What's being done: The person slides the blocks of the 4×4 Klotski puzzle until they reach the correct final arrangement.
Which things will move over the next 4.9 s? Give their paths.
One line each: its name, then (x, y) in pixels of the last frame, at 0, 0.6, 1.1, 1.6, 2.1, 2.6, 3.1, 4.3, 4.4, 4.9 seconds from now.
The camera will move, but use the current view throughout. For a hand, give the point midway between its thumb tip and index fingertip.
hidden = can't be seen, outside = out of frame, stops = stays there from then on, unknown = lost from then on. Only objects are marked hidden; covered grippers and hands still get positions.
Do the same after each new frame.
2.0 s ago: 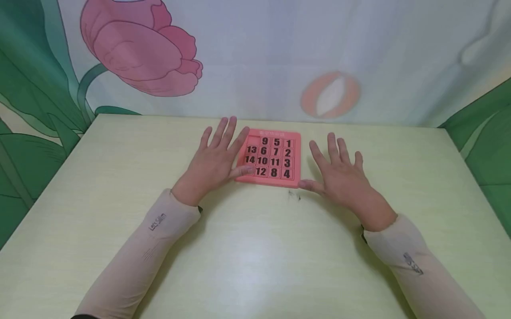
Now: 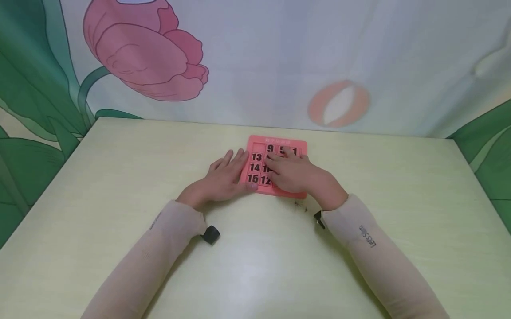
pink number tile 15: (253, 179) (253, 179) (253, 179) (253, 179) (253, 179) (253, 179) (253, 179) (253, 179) (255, 179) (257, 168)

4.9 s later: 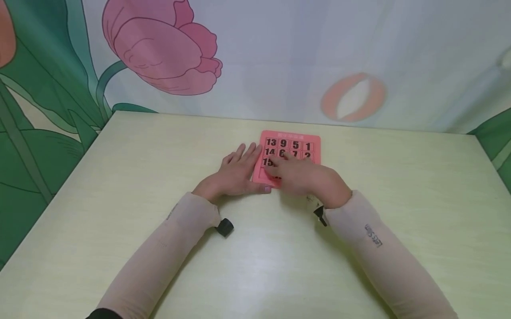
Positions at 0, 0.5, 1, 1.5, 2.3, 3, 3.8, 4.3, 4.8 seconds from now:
pink number tile 12: hidden (280, 175) (271, 174) (265, 173) stops
pink number tile 4: hidden hidden hidden hidden hidden (302, 178) (291, 176) stops
pink number tile 3: hidden (307, 166) (307, 166) (307, 166) (307, 166) (307, 166) (307, 166) (305, 176) (304, 179)
right hand: (269, 176) (279, 180) (278, 184) (283, 184) (281, 185) (277, 195) (291, 179) (289, 180) (291, 171)

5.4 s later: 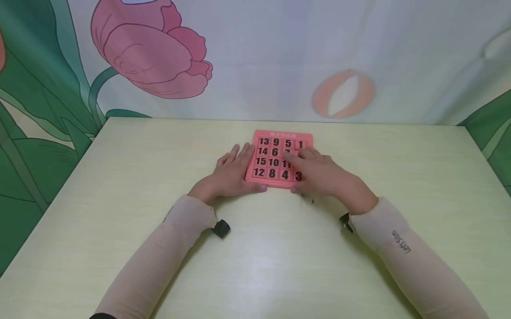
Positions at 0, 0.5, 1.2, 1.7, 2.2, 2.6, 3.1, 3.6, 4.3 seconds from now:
pink number tile 13: (264, 142) (264, 142) (264, 142) (264, 142) (264, 142) (264, 142) (264, 142) (265, 141) (276, 142)
pink number tile 5: (288, 143) (288, 143) (288, 143) (292, 143) (303, 143) stops
pink number tile 9: (276, 142) (276, 142) (276, 142) (276, 142) (276, 142) (279, 142) (290, 143) stops
right hand: (283, 171) (284, 167) (282, 169) (276, 168) (278, 167) (264, 168) (272, 165) (264, 164) (270, 165)

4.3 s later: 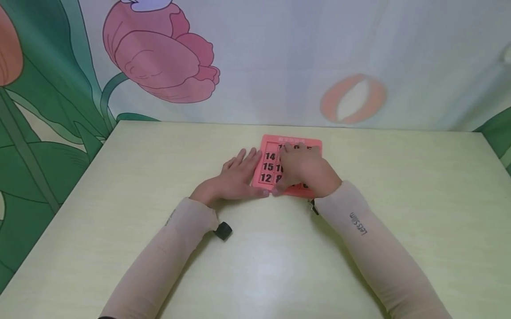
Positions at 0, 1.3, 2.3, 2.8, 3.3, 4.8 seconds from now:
pink number tile 14: (270, 157) (270, 156) (270, 148) stops
pink number tile 15: (268, 167) (268, 167) (268, 167) (268, 167) (268, 167) (270, 155)
right hand: (276, 170) (267, 171) (270, 171) (270, 169) (268, 175) (265, 159)

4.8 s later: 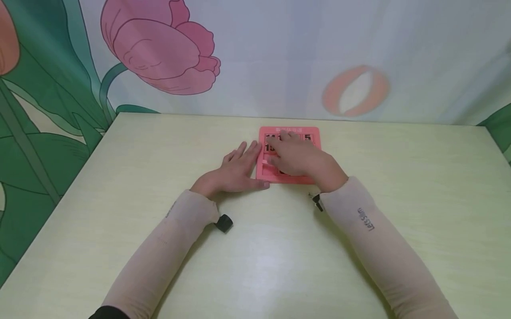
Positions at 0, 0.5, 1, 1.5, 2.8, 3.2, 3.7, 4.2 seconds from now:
pink number tile 4: hidden hidden hidden (296, 170) (281, 170) stops
pink number tile 3: (309, 173) (309, 173) (309, 173) (309, 173) (309, 173) (309, 172) (295, 170) (293, 172)
right hand: (266, 152) (265, 157) (268, 156) (279, 149) (285, 151) (303, 151) (298, 151) (307, 140)

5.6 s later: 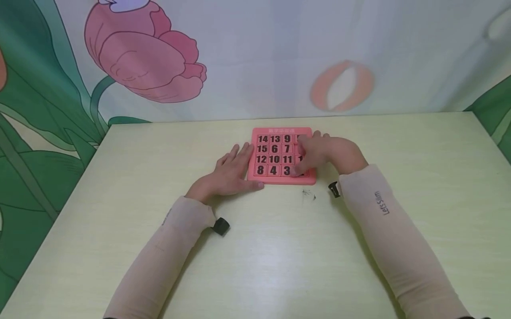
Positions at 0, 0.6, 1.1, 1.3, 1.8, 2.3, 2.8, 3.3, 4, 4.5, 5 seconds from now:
pink number tile 13: (275, 139) (275, 139) (275, 139) (275, 139) (275, 139) (275, 139) (280, 138) hidden hidden (288, 138) (288, 138)
pink number tile 14: (263, 139) (263, 139) (263, 139) (263, 139) (263, 139) (263, 139) (263, 139) (263, 139) (276, 139) stops
pink number tile 15: (263, 149) (263, 149) (263, 149) (263, 149) (263, 149) (263, 149) (263, 149) (263, 149) (263, 149) (263, 147) (264, 138)
pink number tile 9: (287, 139) (287, 139) (287, 139) (287, 139) (289, 139) (298, 138) hidden hidden hidden (300, 138) (300, 138)
right hand: (293, 161) (291, 152) (292, 163) (290, 159) (280, 152) (283, 149) (274, 152) (273, 147) (276, 153) (263, 158) (261, 159)

